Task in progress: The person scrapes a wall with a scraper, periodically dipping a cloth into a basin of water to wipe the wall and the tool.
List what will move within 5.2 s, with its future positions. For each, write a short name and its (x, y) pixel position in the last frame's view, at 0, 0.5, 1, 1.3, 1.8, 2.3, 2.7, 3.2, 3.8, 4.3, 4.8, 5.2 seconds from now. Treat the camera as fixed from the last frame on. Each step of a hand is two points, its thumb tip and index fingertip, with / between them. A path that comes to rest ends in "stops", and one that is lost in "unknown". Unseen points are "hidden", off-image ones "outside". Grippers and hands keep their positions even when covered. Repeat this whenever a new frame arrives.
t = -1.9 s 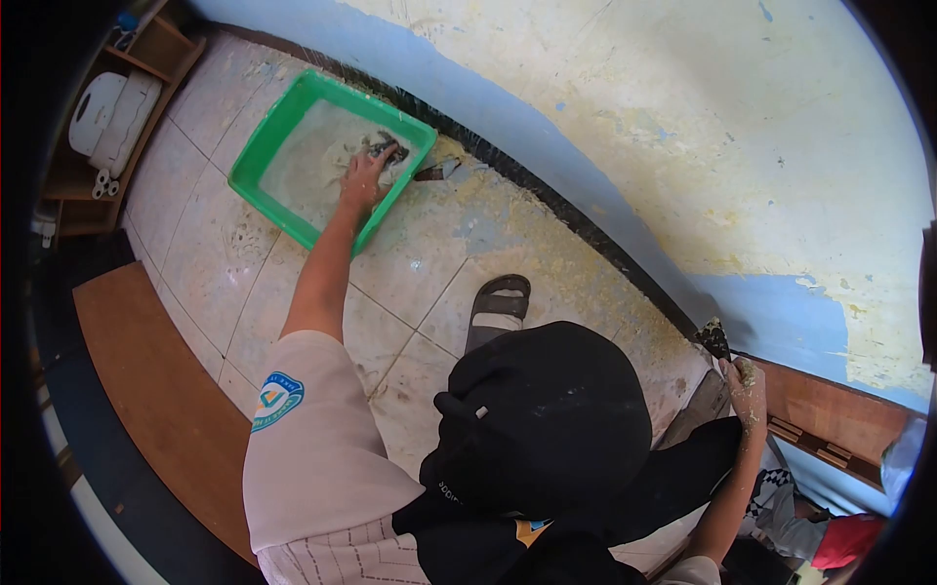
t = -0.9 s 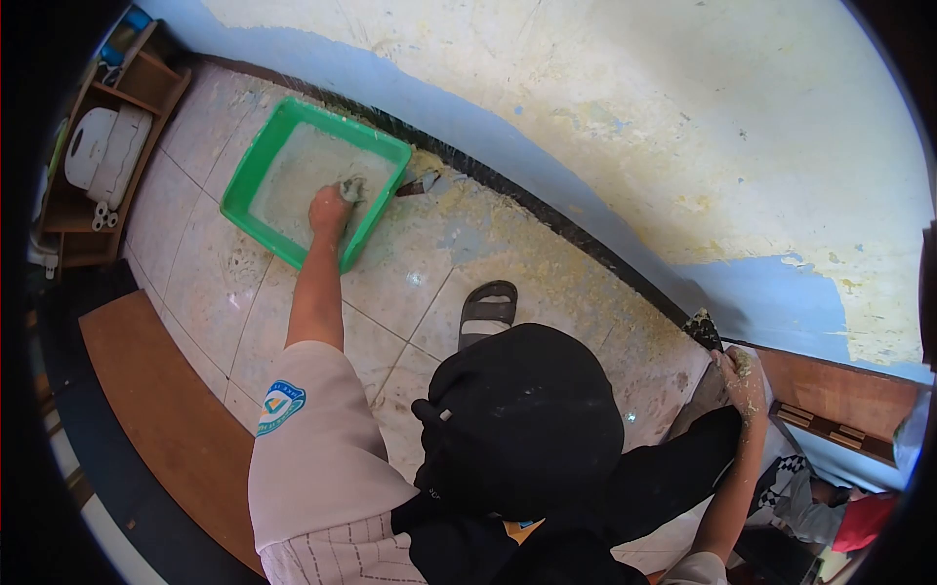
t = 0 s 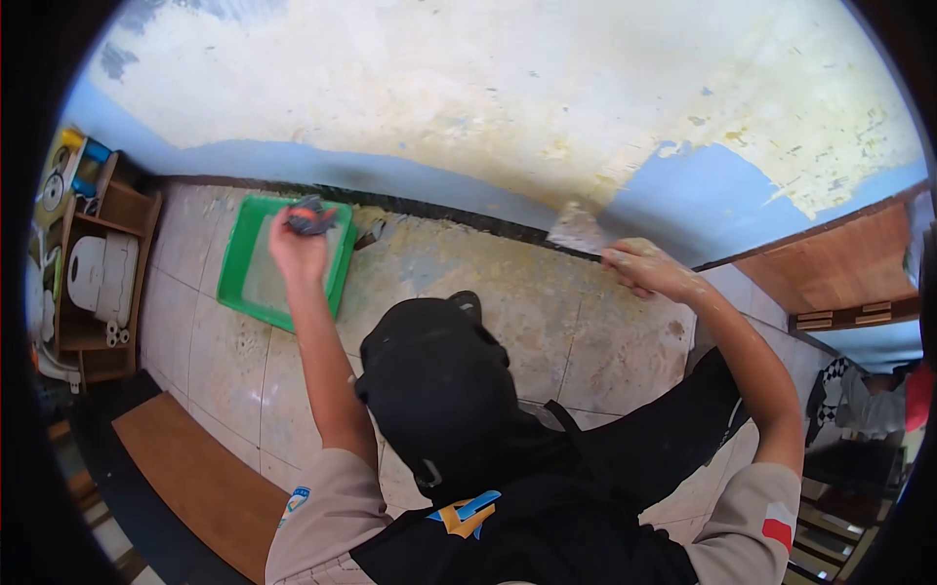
dark grey and orange cloth: (310, 218) (453, 204) (430, 186) (409, 207) (400, 197) (381, 212) (286, 246) (313, 282) stops
metal paint scraper: (581, 233) (469, 229) (460, 228) (473, 219) (401, 217) (418, 235) (491, 224) (637, 242) (783, 217) (775, 215) (776, 213) (764, 203)
left hand: (282, 209)/(292, 199) (470, 204)/(455, 192) (444, 183)/(431, 181) (395, 188)/(407, 187) (367, 198)/(392, 192) (352, 207)/(374, 193) (267, 228)/(280, 228) (329, 205)/(318, 188) (755, 295)/(794, 244) (763, 274)/(779, 219) (768, 276)/(783, 216) (769, 285)/(779, 219)
right hand: (604, 251)/(612, 272) (474, 237)/(482, 241) (472, 250)/(488, 253) (492, 234)/(495, 256) (423, 219)/(438, 245) (440, 238)/(466, 260) (518, 239)/(538, 239) (670, 258)/(682, 251) (795, 253)/(799, 272) (788, 249)/(788, 265) (793, 249)/(792, 266) (788, 239)/(791, 258)

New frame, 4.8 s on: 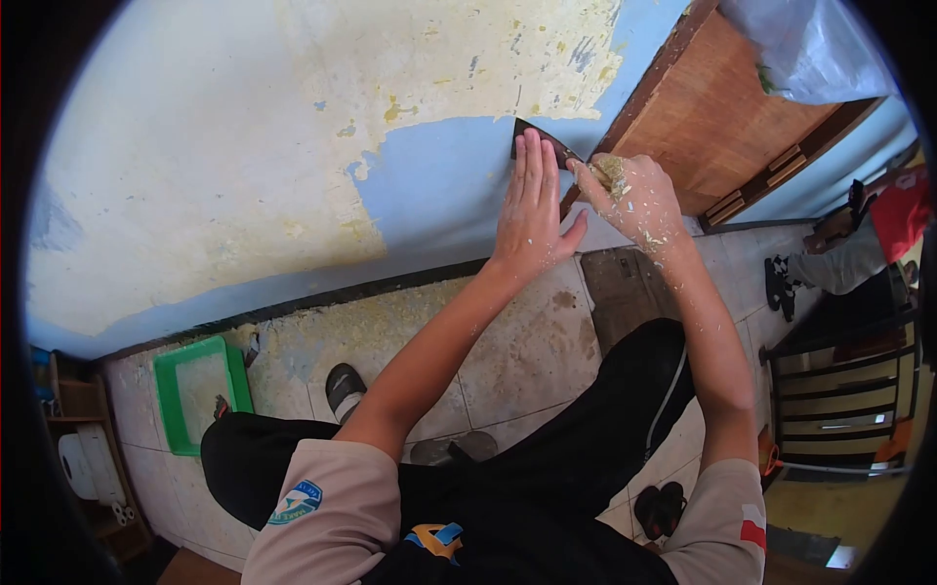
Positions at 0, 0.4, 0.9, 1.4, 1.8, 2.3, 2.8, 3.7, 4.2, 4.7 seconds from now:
metal paint scraper: (539, 142) (513, 141) (552, 126) (552, 119) (552, 121) (544, 137) (548, 148) (490, 164) (542, 148) (515, 149)
right hand: (577, 168)/(598, 185) (559, 161)/(587, 177) (581, 158)/(608, 180) (585, 155)/(609, 168) (583, 160)/(600, 179) (580, 169)/(604, 185) (583, 173)/(606, 180) (532, 174)/(568, 178) (578, 170)/(603, 186) (547, 174)/(581, 194)

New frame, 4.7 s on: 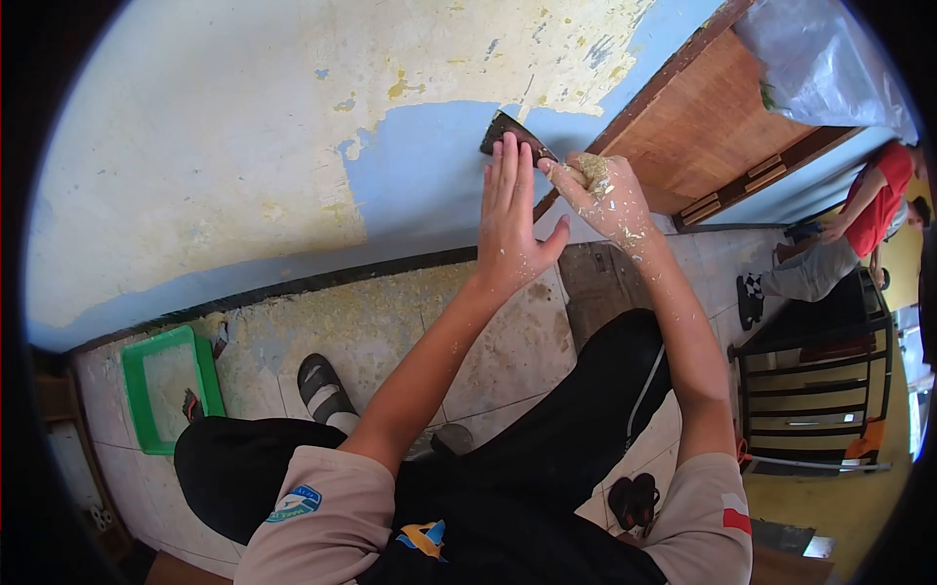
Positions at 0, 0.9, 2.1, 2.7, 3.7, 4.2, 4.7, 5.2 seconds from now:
metal paint scraper: (515, 139) (484, 175) (401, 175) (401, 160) (390, 162) (379, 170) (375, 173) (369, 166)
left hand: (559, 219)/(523, 144) (469, 166)/(492, 171) (383, 161)/(406, 186) (383, 144)/(406, 167) (372, 152)/(393, 177) (362, 157)/(385, 182) (361, 158)/(384, 184) (353, 153)/(379, 174)
right hand: (547, 166)/(577, 189) (507, 198)/(528, 235) (399, 205)/(384, 244) (399, 190)/(391, 235) (384, 198)/(375, 240) (378, 201)/(372, 247) (375, 207)/(372, 249) (371, 199)/(372, 242)

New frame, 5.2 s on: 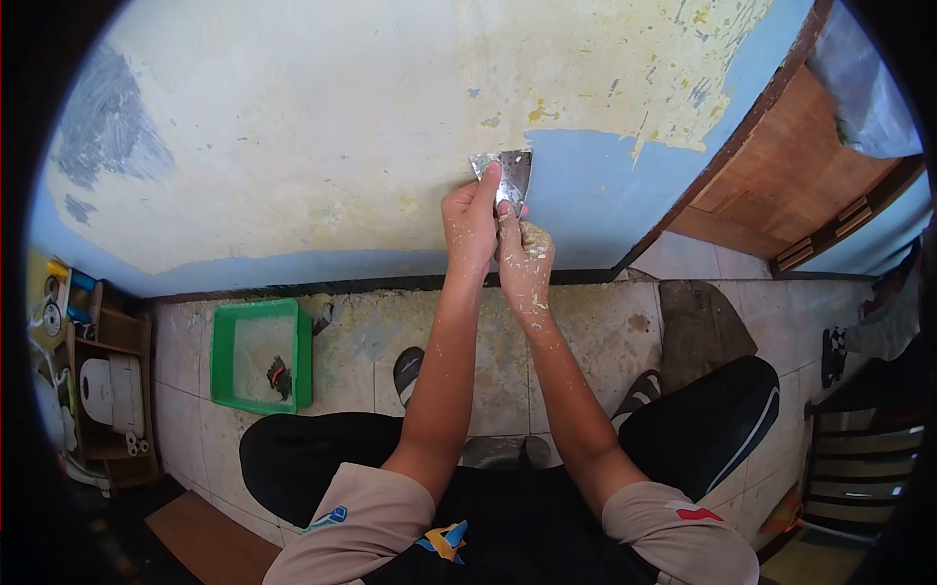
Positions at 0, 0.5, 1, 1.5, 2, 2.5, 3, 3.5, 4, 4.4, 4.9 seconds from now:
metal paint scraper: (505, 178) (507, 190) (510, 195) (508, 194) (508, 190) (513, 190) (516, 167) (520, 175) (524, 165) (526, 159) (534, 159)
left hand: (493, 165)/(513, 186) (498, 172)/(512, 197) (499, 179)/(511, 210) (503, 176)/(513, 201) (502, 171)/(504, 207) (504, 169)/(512, 206) (510, 154)/(517, 191) (514, 169)/(520, 198) (519, 152)/(529, 181) (524, 146)/(527, 169) (529, 159)/(532, 185)
right hand: (504, 207)/(500, 246) (506, 210)/(495, 247) (509, 213)/(494, 255) (510, 210)/(494, 251) (506, 210)/(485, 252) (511, 208)/(494, 251) (517, 185)/(501, 231) (525, 211)/(510, 247) (523, 203)/(510, 241) (518, 198)/(489, 211) (539, 190)/(522, 231)

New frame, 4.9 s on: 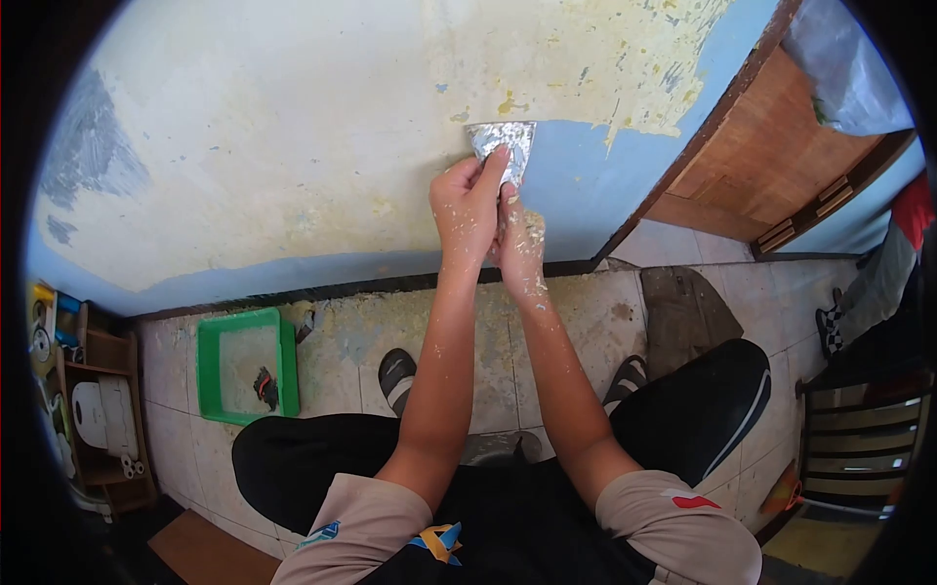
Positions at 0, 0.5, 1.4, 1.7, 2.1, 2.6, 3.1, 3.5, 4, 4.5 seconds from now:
metal paint scraper: (505, 152) (515, 177) (534, 185) (536, 186) (537, 164) (532, 190) (532, 190) (535, 171) (516, 186) (525, 196)
left hand: (500, 152)/(504, 178) (510, 167)/(519, 194) (524, 180)/(539, 196) (523, 179)/(544, 197) (525, 160)/(542, 179) (519, 180)/(535, 200) (516, 179)/(535, 200) (515, 165)/(535, 188) (501, 177)/(520, 197) (509, 189)/(525, 211)
right hand: (512, 183)/(497, 226) (518, 207)/(500, 229) (536, 212)/(516, 241) (540, 214)/(527, 242) (535, 194)/(505, 212) (525, 221)/(502, 234) (532, 218)/(510, 243) (538, 196)/(527, 234) (515, 211)/(497, 237) (522, 227)/(501, 256)

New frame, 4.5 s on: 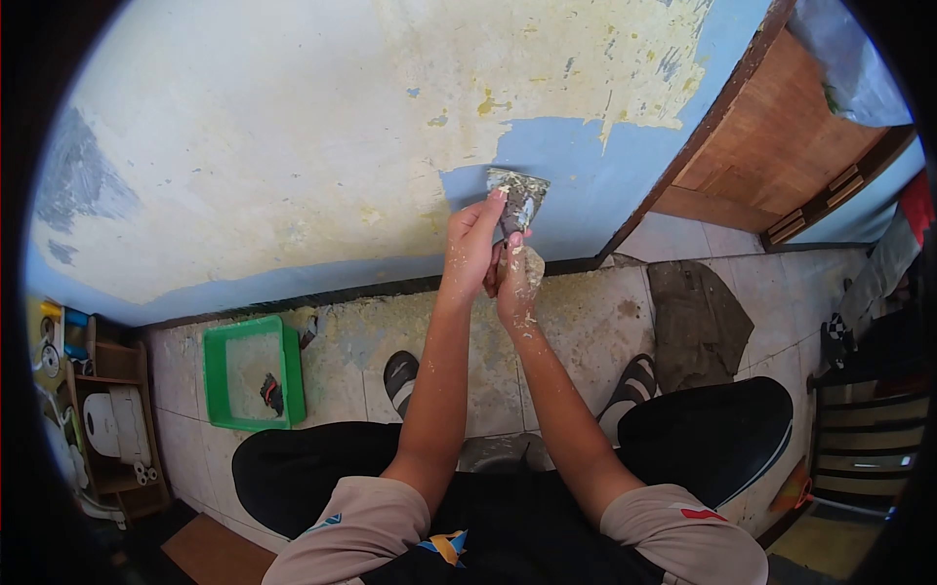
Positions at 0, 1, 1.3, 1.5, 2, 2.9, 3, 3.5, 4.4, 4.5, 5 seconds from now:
metal paint scraper: (517, 199) (513, 202) (511, 202) (509, 202) (506, 202) (504, 201) (503, 203) (502, 221) (501, 263) (499, 268) (499, 285)
left hand: (499, 193)/(518, 214) (493, 189)/(516, 212) (489, 187)/(513, 213) (493, 189)/(513, 216) (493, 191)/(516, 214) (525, 222)/(505, 212) (523, 222)/(503, 213) (521, 235)/(503, 229) (520, 265)/(507, 273) (516, 270)/(505, 277) (492, 272)/(495, 285)
right hand: (515, 231)/(495, 262) (510, 235)/(513, 218) (507, 235)/(513, 221) (507, 236)/(507, 221) (501, 232)/(495, 238) (481, 249)/(491, 242) (481, 251)/(489, 245) (484, 265)/(490, 261) (489, 297)/(494, 297) (488, 301)/(496, 298) (498, 301)/(486, 314)

